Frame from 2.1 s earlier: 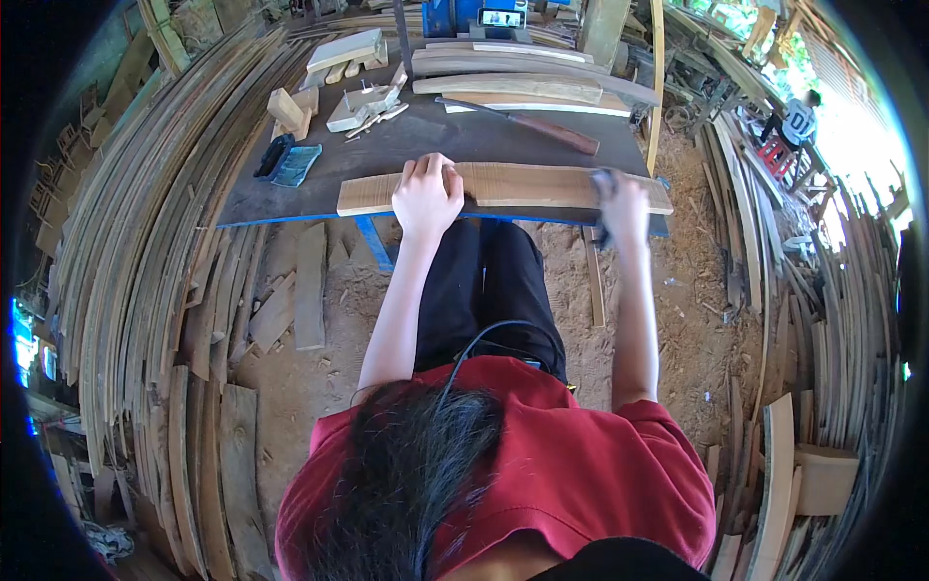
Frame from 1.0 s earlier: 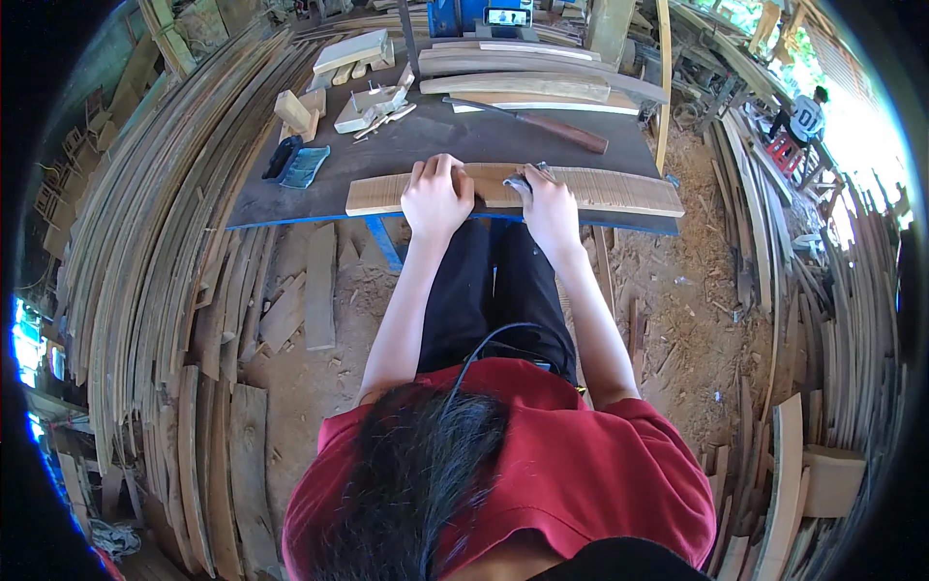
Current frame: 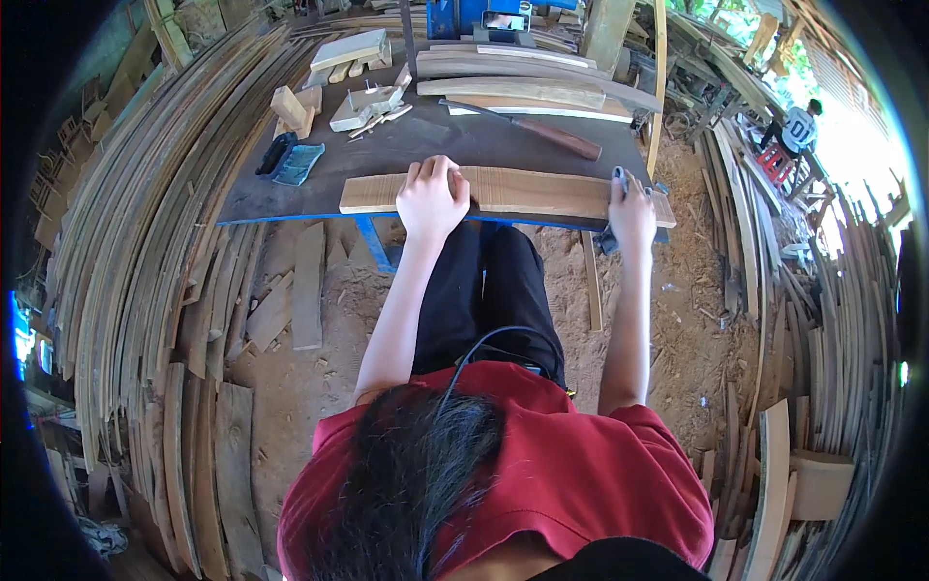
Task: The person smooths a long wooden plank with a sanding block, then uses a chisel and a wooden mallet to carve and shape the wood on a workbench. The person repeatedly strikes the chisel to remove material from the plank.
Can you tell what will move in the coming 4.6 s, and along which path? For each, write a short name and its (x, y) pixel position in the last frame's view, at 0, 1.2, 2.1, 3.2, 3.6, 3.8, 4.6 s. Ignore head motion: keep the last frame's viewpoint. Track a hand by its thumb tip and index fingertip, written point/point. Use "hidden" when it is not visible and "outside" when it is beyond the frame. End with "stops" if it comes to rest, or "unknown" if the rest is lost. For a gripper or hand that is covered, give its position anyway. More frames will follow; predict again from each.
grey-blue sandpaper sheet: (620, 186) (637, 201) (566, 185) (643, 199) (536, 186) (639, 195) (562, 186)
right hand: (617, 179)/(625, 175) (640, 194)/(643, 190) (567, 183)/(576, 174) (633, 194)/(639, 192) (543, 185)/(549, 175) (630, 187)/(635, 188) (565, 187)/(568, 178)

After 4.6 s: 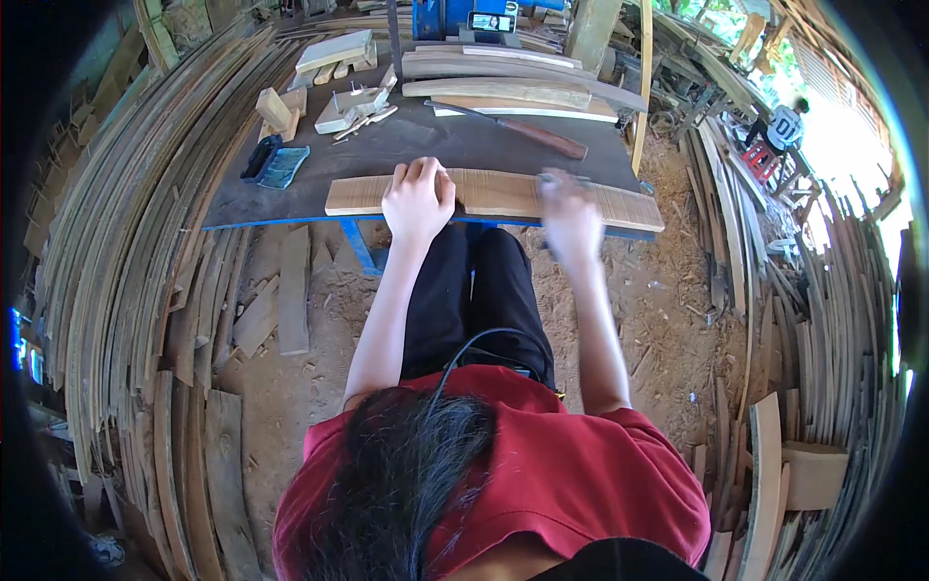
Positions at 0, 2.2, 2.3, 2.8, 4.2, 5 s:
notched wooden plank: (495, 193) (468, 189) (491, 193) stops
grey-blue sandpaper sheet: (550, 186) (486, 189) (570, 191) (593, 196) stops
left hand: (439, 175)/(438, 176) (438, 175)/(435, 176) (438, 177)/(435, 178) (590, 391)/(590, 388) (588, 520)/(603, 526) (604, 533)/(621, 518)
right hand: (553, 187)/(556, 178) (489, 191)/(495, 183) (567, 194)/(575, 188) (593, 195)/(596, 193) stops

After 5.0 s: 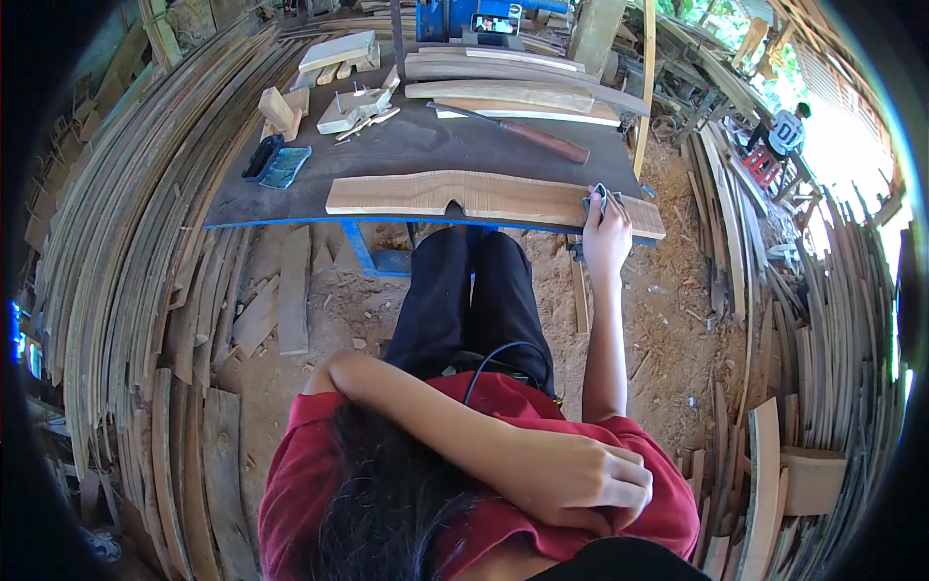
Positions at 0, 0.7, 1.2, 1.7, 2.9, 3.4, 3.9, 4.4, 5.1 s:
grey-blue sandpaper sheet: (599, 198) (600, 196) (598, 198) (599, 198) (598, 197) (581, 194) (563, 192) (631, 211) (581, 195)
left hand: (602, 539)/(619, 524) (603, 547)/(665, 529) (588, 517)/(613, 522) (592, 496)/(615, 501) (572, 514)/(597, 519) (586, 517)/(611, 522) (426, 168)/(425, 163) (416, 174)/(419, 175) (420, 174)/(426, 174)

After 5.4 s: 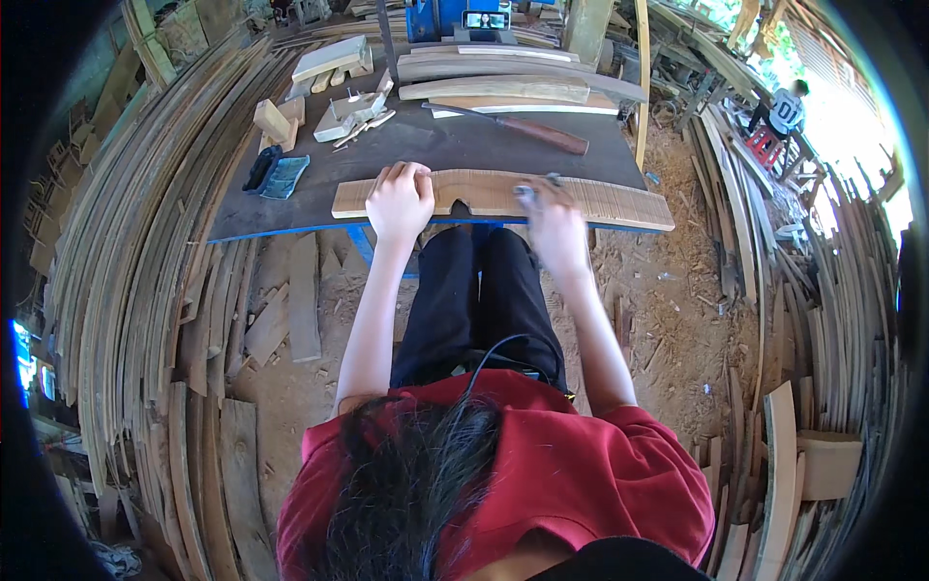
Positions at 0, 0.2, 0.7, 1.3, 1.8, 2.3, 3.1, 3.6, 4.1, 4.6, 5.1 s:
notched wooden plank: (502, 193) (505, 193) (504, 195) (504, 195) (506, 195) (505, 194) (493, 196) (484, 196) (507, 195) stops
grey-blue sandpaper sheet: (530, 193) (633, 201) (594, 204) (580, 205) (544, 201) (549, 197) (510, 191) (498, 179) (609, 189) (616, 202) (549, 196)
right hand: (527, 196)/(533, 189) (634, 195)/(636, 197) (596, 203)/(599, 200) (586, 205)/(588, 198) (547, 202)/(550, 193) (555, 201)/(558, 196) (509, 195)/(515, 185) (495, 178)/(505, 178) (610, 184)/(615, 179) (617, 201)/(625, 194) (553, 198)/(557, 183)

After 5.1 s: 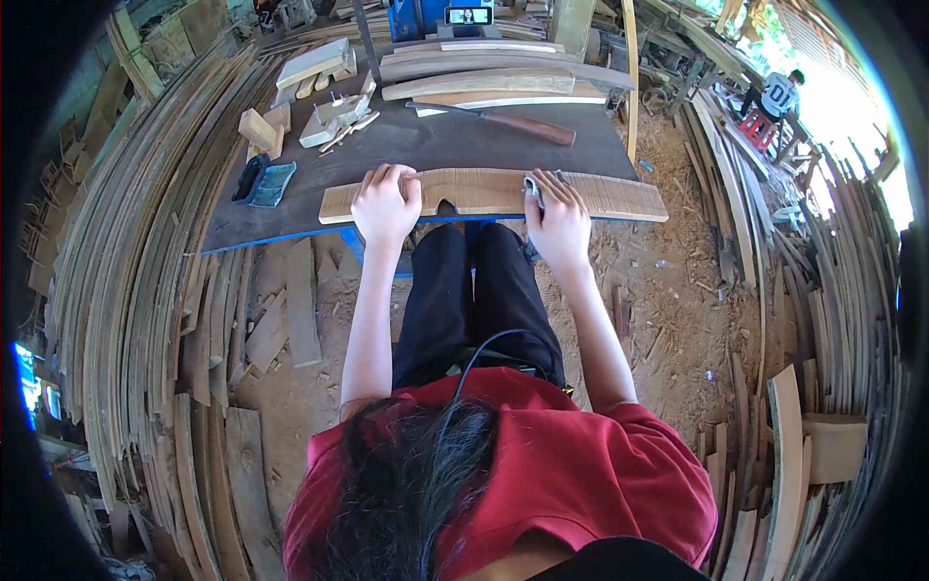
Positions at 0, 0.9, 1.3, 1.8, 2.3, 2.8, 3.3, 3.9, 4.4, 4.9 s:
grey-blue sandpaper sheet: (534, 189) (646, 203) (635, 207) (653, 228) (537, 211) (612, 227) (597, 193) (546, 200) (550, 206) (607, 216)
right hand: (538, 191)/(541, 175) (685, 190)/(682, 190) (578, 186)/(586, 171) (626, 180)/(629, 160) (525, 183)/(540, 165) (635, 202)/(642, 194) (600, 198)/(604, 186) (537, 211)/(538, 191) (543, 222)/(544, 205) (609, 223)/(602, 205)

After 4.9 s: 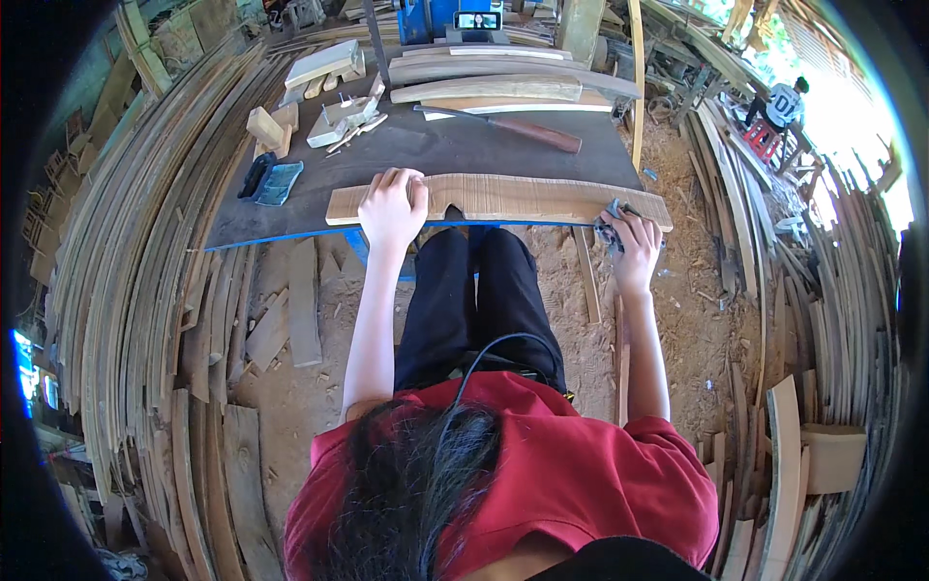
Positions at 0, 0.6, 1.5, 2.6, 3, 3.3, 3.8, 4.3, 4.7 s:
notched wooden plank: (499, 198) (499, 198) (491, 206) (486, 187) stops
grey-blue sandpaper sheet: (611, 224) (672, 236) (698, 258) (594, 197) (538, 181) (540, 177) (612, 184) (508, 185) (518, 174)
left hand: (414, 180)/(418, 179) (413, 180)/(416, 182) (439, 235)/(418, 192) (417, 174)/(413, 174) (411, 175)/(413, 173) (414, 174)/(413, 173) (399, 167)/(394, 176) stops
right hand: (614, 231)/(607, 213) (682, 233)/(680, 213) (724, 248)/(729, 244) (610, 163)/(615, 154) (541, 189)/(542, 172) (544, 184)/(546, 169) (617, 181)/(617, 172) (519, 192)/(519, 176) (519, 180)/(521, 166)

